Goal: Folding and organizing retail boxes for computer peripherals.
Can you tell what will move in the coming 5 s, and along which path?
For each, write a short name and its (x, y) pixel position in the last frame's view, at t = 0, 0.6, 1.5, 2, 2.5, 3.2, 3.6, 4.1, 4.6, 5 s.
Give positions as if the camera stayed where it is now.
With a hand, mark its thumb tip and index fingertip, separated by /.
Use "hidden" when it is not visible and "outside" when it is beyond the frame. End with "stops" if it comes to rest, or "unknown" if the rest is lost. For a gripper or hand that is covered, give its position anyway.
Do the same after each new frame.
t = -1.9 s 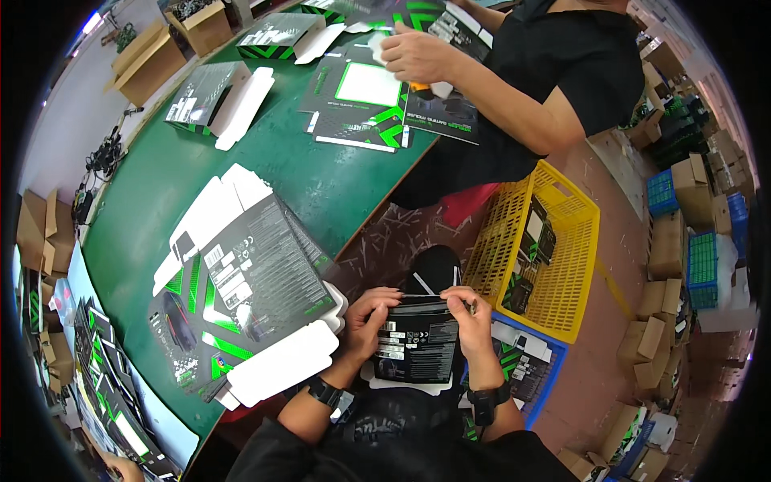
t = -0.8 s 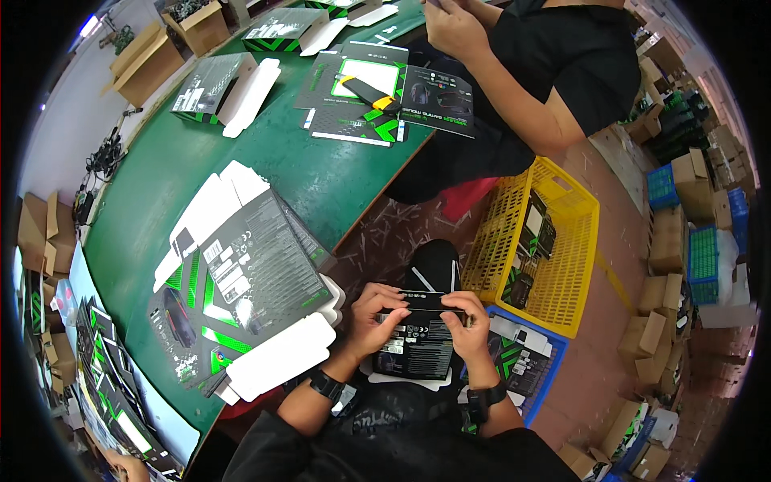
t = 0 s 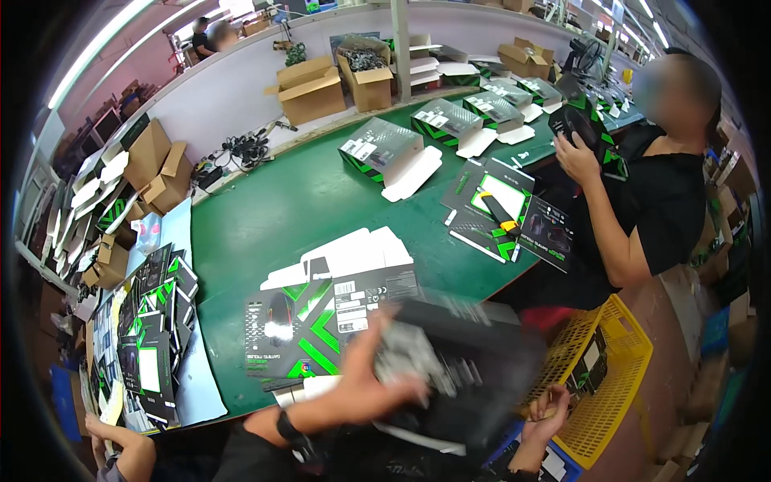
black and green retail mouse box: (455, 371) (326, 177) stops
flat black and green mouse box blank: (331, 319) (350, 324) (346, 313) (393, 343) (425, 440) (454, 418) (433, 322) (444, 420) (443, 409) (439, 408)
left hand: (417, 373)/(389, 301) (326, 306)/(299, 289) (341, 302)/(307, 263) (388, 349)/(367, 313) (445, 427)/(446, 398) (467, 406)/(485, 377) (375, 257)/(395, 227) (452, 372)/(498, 374) (450, 379)/(490, 381) (453, 384)/(488, 386)
right hand: (566, 394)/(553, 389) (520, 385)/(507, 392) (497, 385)/(504, 380) (476, 401)/(483, 391) (486, 395)/(503, 394) (495, 431)/(524, 437) (589, 359)/(598, 361) (523, 342)/(546, 343) (531, 316)/(557, 320) (517, 326)/(548, 321)

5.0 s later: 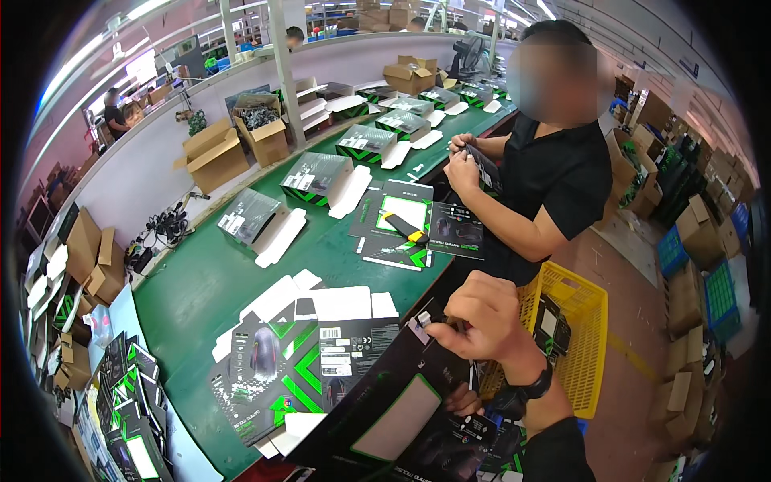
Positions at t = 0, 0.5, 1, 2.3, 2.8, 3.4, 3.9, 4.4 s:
flat black and green mouse box blank: (404, 416) (416, 437) (396, 417) (378, 413) (376, 417) (375, 416) (371, 414) (273, 287)
left hand: (405, 390)/(437, 382) (412, 395)/(436, 390) (417, 400)/(435, 397) (433, 407)/(433, 409) (431, 414)/(430, 412) (432, 415)/(429, 414) (422, 412)/(431, 415) (233, 285)/(239, 273)
right hand: (427, 321)/(453, 307) (429, 376)/(449, 347) (410, 344)/(423, 349) (447, 336)/(466, 330) (440, 331)/(453, 326) (436, 336)/(451, 327) (435, 357)/(450, 351) (460, 353)/(481, 326)

